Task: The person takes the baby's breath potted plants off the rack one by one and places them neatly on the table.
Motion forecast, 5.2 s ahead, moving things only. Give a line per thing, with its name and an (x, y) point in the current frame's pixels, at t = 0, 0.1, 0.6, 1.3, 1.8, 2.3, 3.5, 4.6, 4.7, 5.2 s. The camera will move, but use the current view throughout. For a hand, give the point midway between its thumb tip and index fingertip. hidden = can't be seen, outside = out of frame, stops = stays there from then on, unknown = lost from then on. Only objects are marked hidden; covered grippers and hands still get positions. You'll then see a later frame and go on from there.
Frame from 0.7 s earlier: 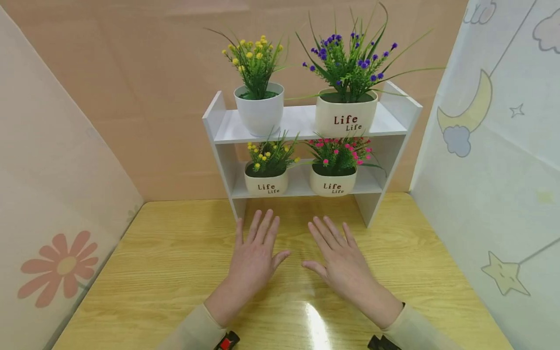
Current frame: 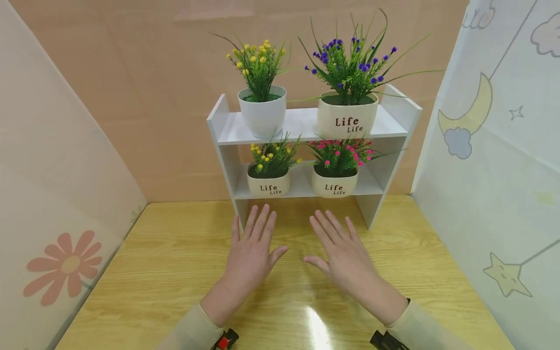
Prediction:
left hand: (284, 233) (283, 232) (279, 221) (266, 204) (261, 187) (257, 165) (257, 153) stops
right hand: (312, 240) (313, 239) (317, 227) (320, 212) (327, 193) (346, 163) (374, 103) (356, 104) stops

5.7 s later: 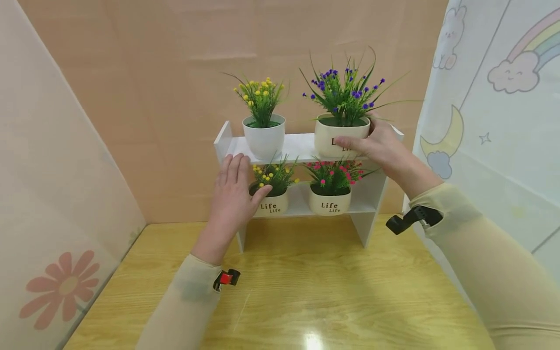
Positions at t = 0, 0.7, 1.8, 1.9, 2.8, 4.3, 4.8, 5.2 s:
purple-flowered plant in cream pot: (343, 123) (354, 128) (374, 183) (375, 188) (378, 227) (387, 258) (387, 260) (389, 262)
right hand: (348, 126) (361, 132) (377, 192) (378, 197) (389, 227) (401, 259) (402, 262) (403, 265)

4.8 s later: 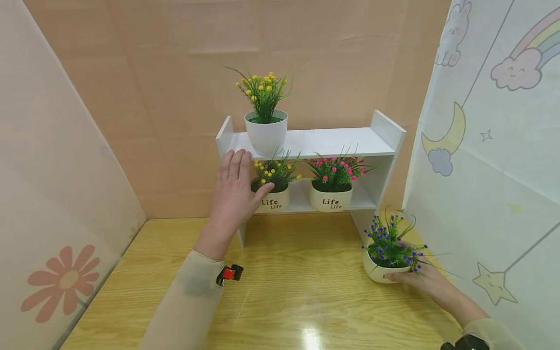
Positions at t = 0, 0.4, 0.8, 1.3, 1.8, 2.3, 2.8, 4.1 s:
right hand: (402, 258) (402, 261) (405, 260) (406, 260) (409, 255) (424, 253) (427, 236) (387, 159)

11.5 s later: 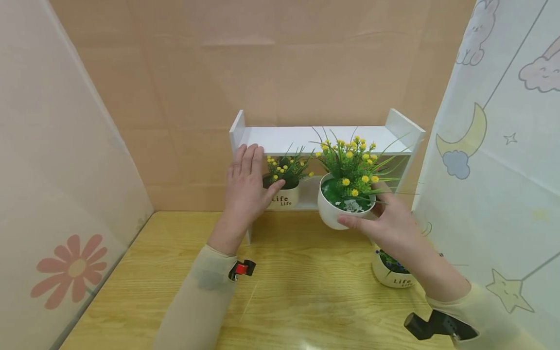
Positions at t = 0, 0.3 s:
yellow-flowered plant in round white pot: (347, 193) (343, 211)
right hand: (354, 196) (352, 220)

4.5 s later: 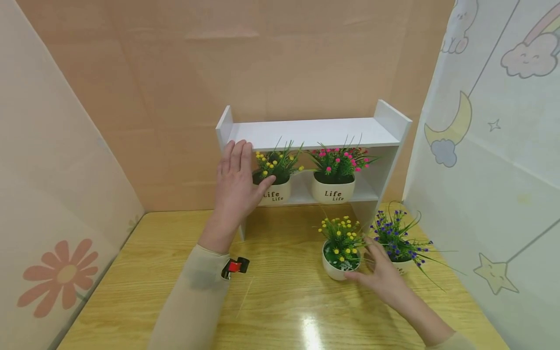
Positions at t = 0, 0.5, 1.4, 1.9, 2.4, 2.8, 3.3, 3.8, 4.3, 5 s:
right hand: (361, 256) (366, 243) (364, 196) (372, 172) (379, 159) (380, 155) (378, 155) stops

